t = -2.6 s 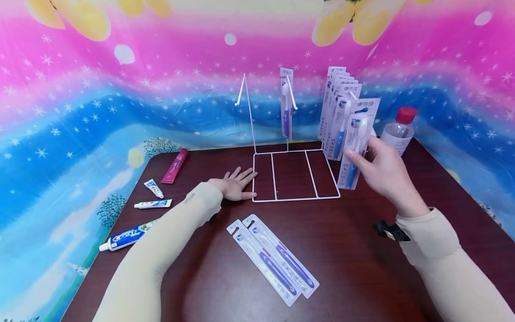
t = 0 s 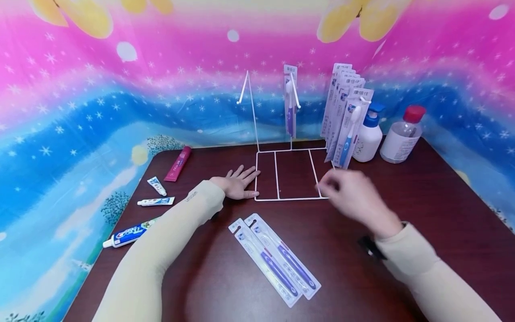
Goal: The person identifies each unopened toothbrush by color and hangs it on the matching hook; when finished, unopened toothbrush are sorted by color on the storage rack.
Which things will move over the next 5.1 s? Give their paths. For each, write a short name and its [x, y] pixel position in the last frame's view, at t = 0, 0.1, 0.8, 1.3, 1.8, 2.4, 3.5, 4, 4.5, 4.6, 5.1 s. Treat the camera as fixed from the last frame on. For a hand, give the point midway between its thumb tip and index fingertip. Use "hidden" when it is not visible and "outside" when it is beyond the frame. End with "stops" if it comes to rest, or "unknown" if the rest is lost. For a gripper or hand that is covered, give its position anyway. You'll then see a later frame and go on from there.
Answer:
packaged purple toothbrush: [283, 255] [283, 255] [301, 242] [307, 215] [312, 164] [305, 144] [294, 115] [293, 112] stops
right hand: [314, 187] [296, 210] [293, 234] [303, 217] [304, 170] [296, 149] [287, 117] [286, 114] [288, 115] [289, 115] [293, 112]

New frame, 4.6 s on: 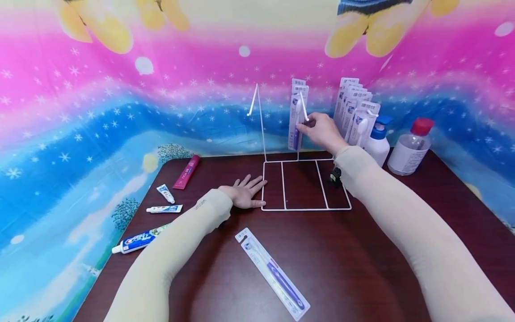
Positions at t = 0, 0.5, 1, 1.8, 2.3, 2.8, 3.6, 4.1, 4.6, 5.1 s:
packaged purple toothbrush: [272, 273] [272, 273] [272, 273] [294, 251] [300, 217] [313, 168] [308, 152] [303, 137] [301, 131] hidden
right hand: [296, 125] [301, 122] [270, 220] [287, 248] [300, 223] [302, 171] [298, 154] [295, 138] [293, 134] unknown

